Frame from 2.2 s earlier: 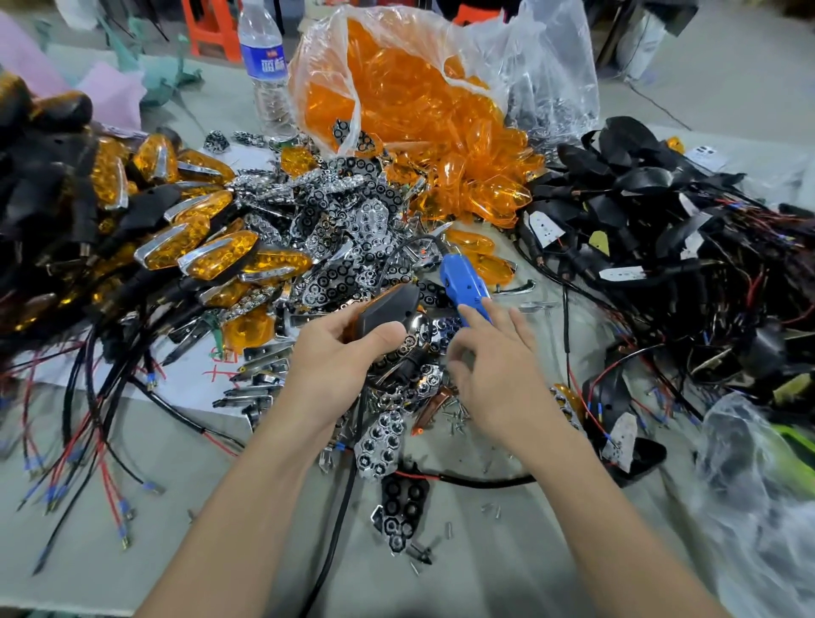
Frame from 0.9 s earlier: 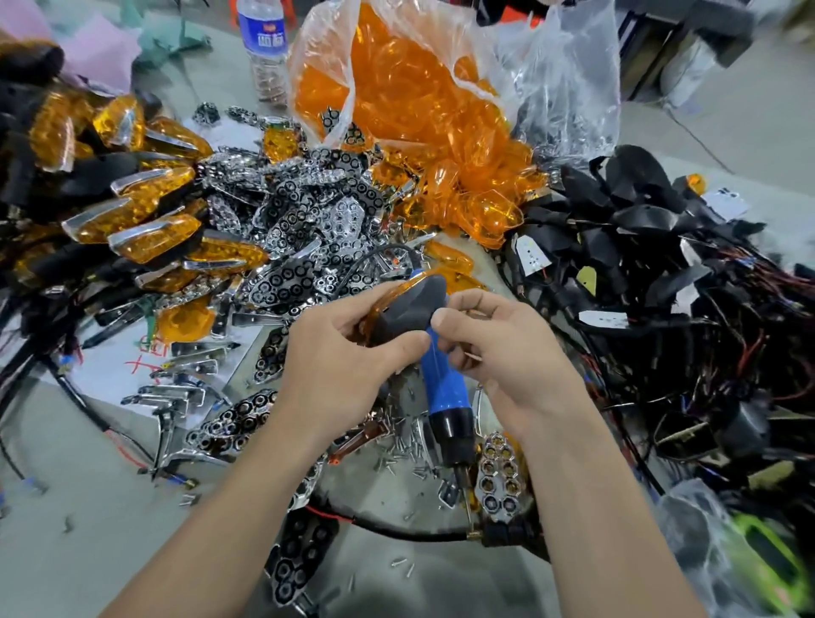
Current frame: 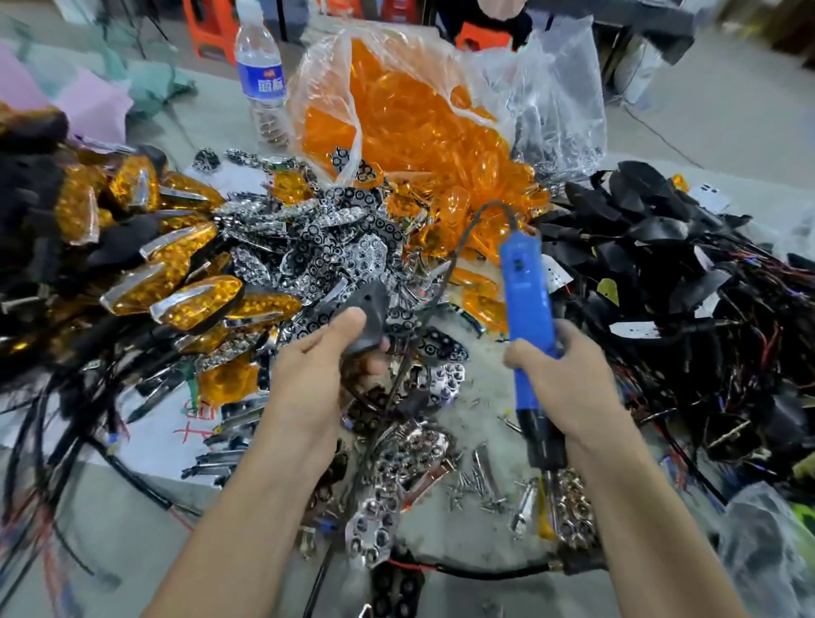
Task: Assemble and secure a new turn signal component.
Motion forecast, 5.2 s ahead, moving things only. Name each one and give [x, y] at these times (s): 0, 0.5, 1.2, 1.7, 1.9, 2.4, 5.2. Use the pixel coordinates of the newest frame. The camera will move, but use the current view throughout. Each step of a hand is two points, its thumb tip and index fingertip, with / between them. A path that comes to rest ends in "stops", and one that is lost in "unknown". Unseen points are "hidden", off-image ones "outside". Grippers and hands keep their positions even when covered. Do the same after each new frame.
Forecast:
blue electric screwdriver: [530, 325] [594, 253] [612, 293] [608, 290] [608, 290] [595, 294] [607, 299]
assembled black and amber turn signal: [365, 319] [317, 311] [385, 332] [379, 332] [374, 334] [365, 330] [369, 328]
left hand: [365, 311]/[380, 315] [309, 305]/[329, 318] [400, 338]/[401, 329] [390, 336]/[392, 325] [389, 333]/[391, 326] [385, 338]/[381, 328] [400, 336]/[391, 313]
right hand: [505, 350]/[517, 328] [531, 287]/[588, 252] [537, 284]/[581, 260] [521, 295]/[566, 250] [514, 298]/[566, 247] [465, 345]/[508, 284] [504, 319]/[546, 269]

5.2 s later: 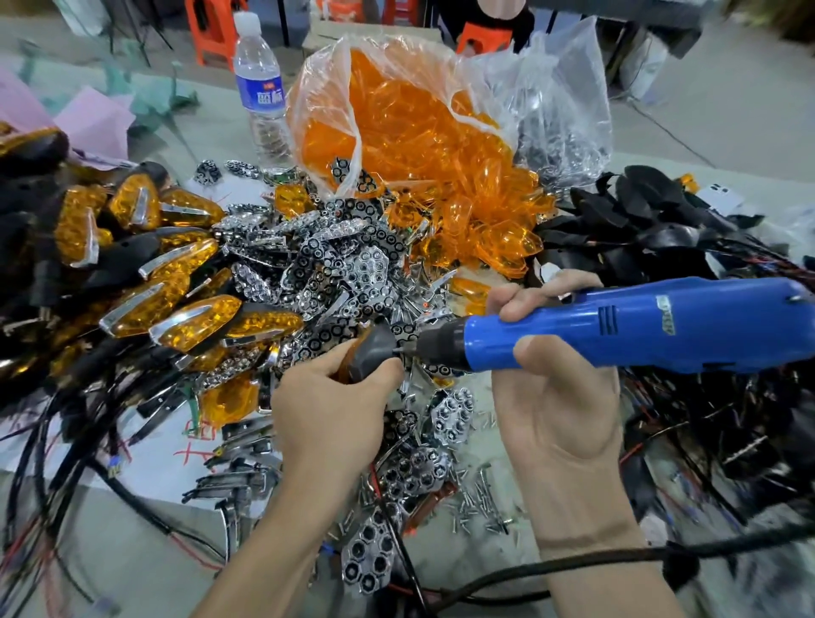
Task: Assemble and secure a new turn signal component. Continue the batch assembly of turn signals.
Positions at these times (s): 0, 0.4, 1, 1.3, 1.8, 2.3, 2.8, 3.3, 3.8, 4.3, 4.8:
blue electric screwdriver: [618, 329] [568, 378] [521, 424] [461, 482] [515, 529] stops
assembled black and amber turn signal: [369, 353] [298, 328] [245, 238] [363, 283] [460, 308] [438, 267] [339, 376] [220, 208] [267, 312] stops
left hand: [402, 357]/[392, 335] [335, 316]/[331, 318] [195, 204]/[238, 242] [359, 284]/[375, 268] [420, 380]/[419, 303] [361, 405]/[367, 385] [311, 385]/[338, 352] [32, 342]/[63, 306] [204, 378]/[228, 357] [209, 381]/[261, 362] [296, 366]/[329, 364]

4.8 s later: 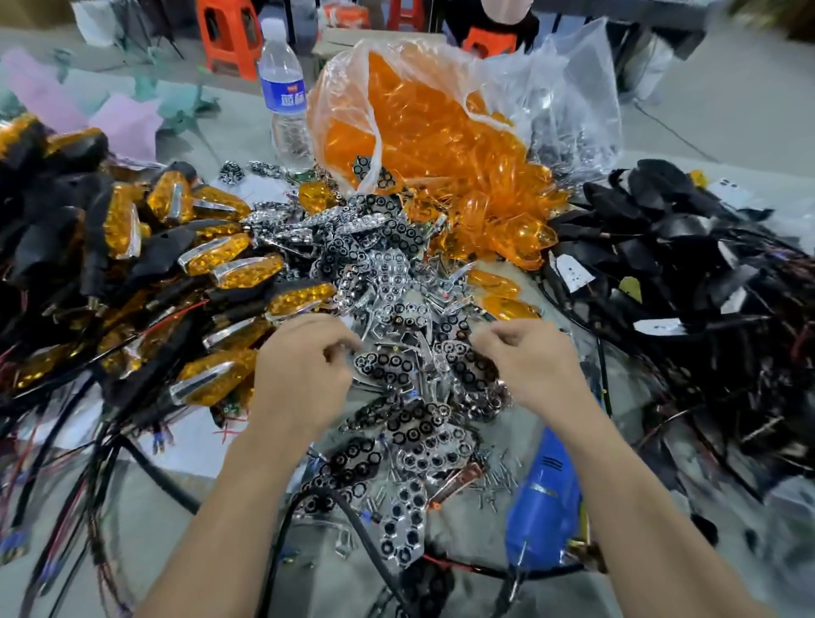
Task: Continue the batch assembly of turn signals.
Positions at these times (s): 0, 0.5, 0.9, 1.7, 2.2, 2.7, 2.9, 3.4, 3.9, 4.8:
amber lens cover: [511, 308] [501, 310] [436, 323] [430, 359] [444, 367] [438, 364] [436, 356] [419, 346] [433, 336] [477, 385]
chrome trim strip: hidden hidden hidden [474, 324] [466, 363] [459, 364] [457, 355] [446, 349] [460, 367] [481, 395]
left hand: [326, 351]/[357, 349] [400, 321]/[420, 305] [434, 311]/[446, 298] [428, 350]/[435, 341] [439, 378]/[458, 350] [446, 377]/[458, 351] [441, 351]/[452, 344] [425, 334]/[441, 325] [458, 341]/[458, 331] [470, 383]/[468, 345]
right hand: [471, 332]/[466, 344] [506, 318]/[494, 310] [462, 339]/[460, 345] [484, 339]/[487, 334] [472, 378]/[480, 355] [463, 376]/[470, 345] [464, 370]/[462, 341] [449, 366]/[447, 334] [449, 368]/[459, 336] [487, 416]/[493, 414]

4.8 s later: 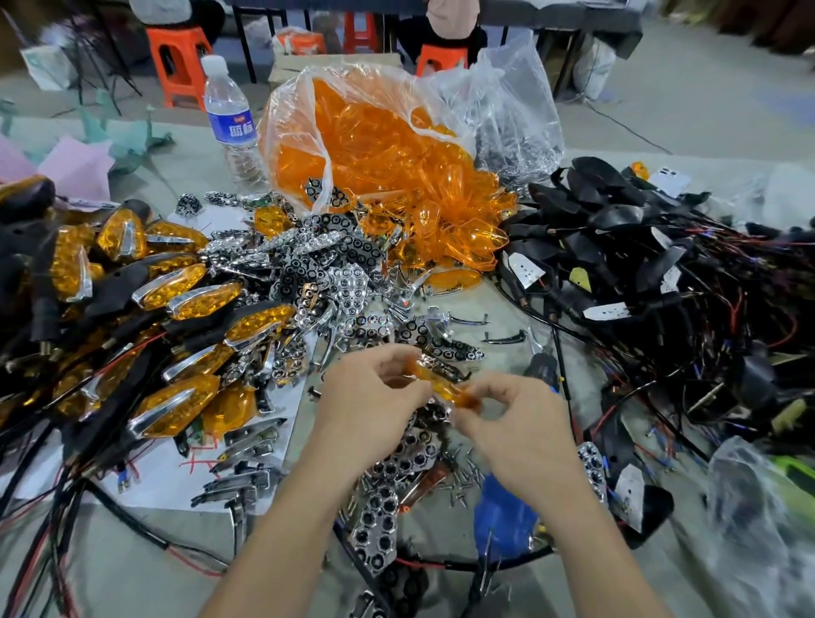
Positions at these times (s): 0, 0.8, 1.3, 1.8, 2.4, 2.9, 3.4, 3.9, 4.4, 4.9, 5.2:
amber lens cover: [442, 386] [441, 431] stops
black housing with white LED board and cable: [606, 311] [563, 306] [479, 333] [433, 330] [360, 337] [387, 356] [336, 368] [331, 363] [366, 351] [381, 353] [386, 364]
chrome multi-hole reflector: hidden hidden hidden hidden hidden hidden hidden hidden [374, 348] [427, 340] [397, 360]
left hand: [431, 385]/[425, 349] [476, 357]/[484, 333] [485, 360]/[487, 318] [420, 344]/[426, 317] [359, 317]/[375, 309] [393, 336]/[418, 342] [338, 357]/[357, 361] [333, 355]/[350, 350] [358, 345]/[382, 357] [383, 347]/[400, 350] [389, 347]/[402, 341]
right hand: [451, 415]/[454, 411] [589, 327]/[561, 298] [480, 368]/[470, 299] [454, 334]/[441, 277] [383, 399]/[386, 407] [397, 363]/[379, 332] [402, 335]/[394, 323] [389, 322]/[375, 319] [383, 382]/[385, 368] [431, 351]/[435, 338] [407, 370]/[404, 348]

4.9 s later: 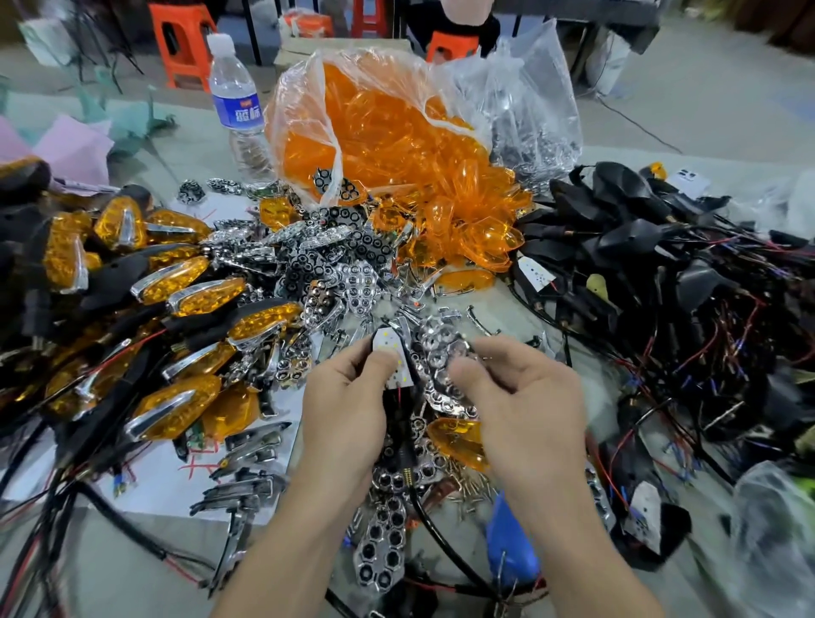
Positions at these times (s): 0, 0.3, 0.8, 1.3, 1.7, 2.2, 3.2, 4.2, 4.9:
amber lens cover: [460, 441] [460, 441] [460, 441] [460, 441] [460, 441] hidden hidden hidden [454, 392]
black housing with white LED board and cable: [392, 363] [397, 373] [399, 387] [400, 394] [404, 402] [394, 399] [398, 397] [364, 388] [394, 409]
chrome multi-hole reflector: [442, 350] [412, 375] [409, 384] [408, 391] [411, 398] [402, 391] [399, 392] [361, 381] [395, 403]
left hand: [393, 354]/[411, 358] [399, 354]/[413, 348] [404, 355]/[422, 350] [401, 372]/[421, 361] [412, 368]/[430, 351] [397, 376]/[423, 357] [400, 368]/[420, 344] [366, 371]/[370, 391] [409, 397]/[412, 370]
right hand: [445, 362]/[451, 349] [423, 386]/[419, 361] [408, 382]/[416, 377] [407, 397]/[422, 384] [413, 405]/[430, 399] [412, 389]/[420, 388] [395, 399]/[415, 367] [400, 394]/[406, 419] [452, 397]/[443, 381]

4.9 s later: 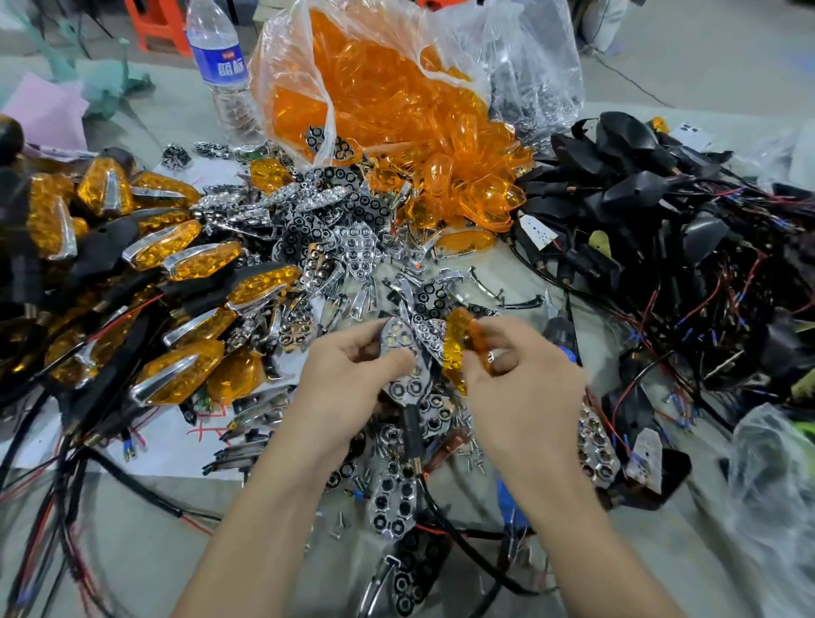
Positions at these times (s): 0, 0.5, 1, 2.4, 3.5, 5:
amber lens cover: [461, 348] [423, 341] [423, 342] [422, 329] [450, 308] [448, 358]
chrome trim strip: hidden [438, 342] [436, 346] [426, 325] [444, 314] [438, 349]
black housing with white LED board and cable: [402, 366] [401, 357] [410, 361] [429, 351] [449, 337] [448, 333]
chrome multi-hole reflector: [402, 359] [396, 340] hidden hidden hidden hidden
left hand: [416, 355]/[420, 325] [411, 341]/[423, 304] [403, 351]/[426, 312] [397, 309]/[424, 292] [436, 320]/[427, 275] [454, 348]/[481, 327]
right hand: [459, 353]/[451, 335] [425, 381]/[426, 309] [418, 373]/[421, 309] [421, 347]/[427, 295] [426, 328]/[427, 308] [420, 383]/[430, 315]

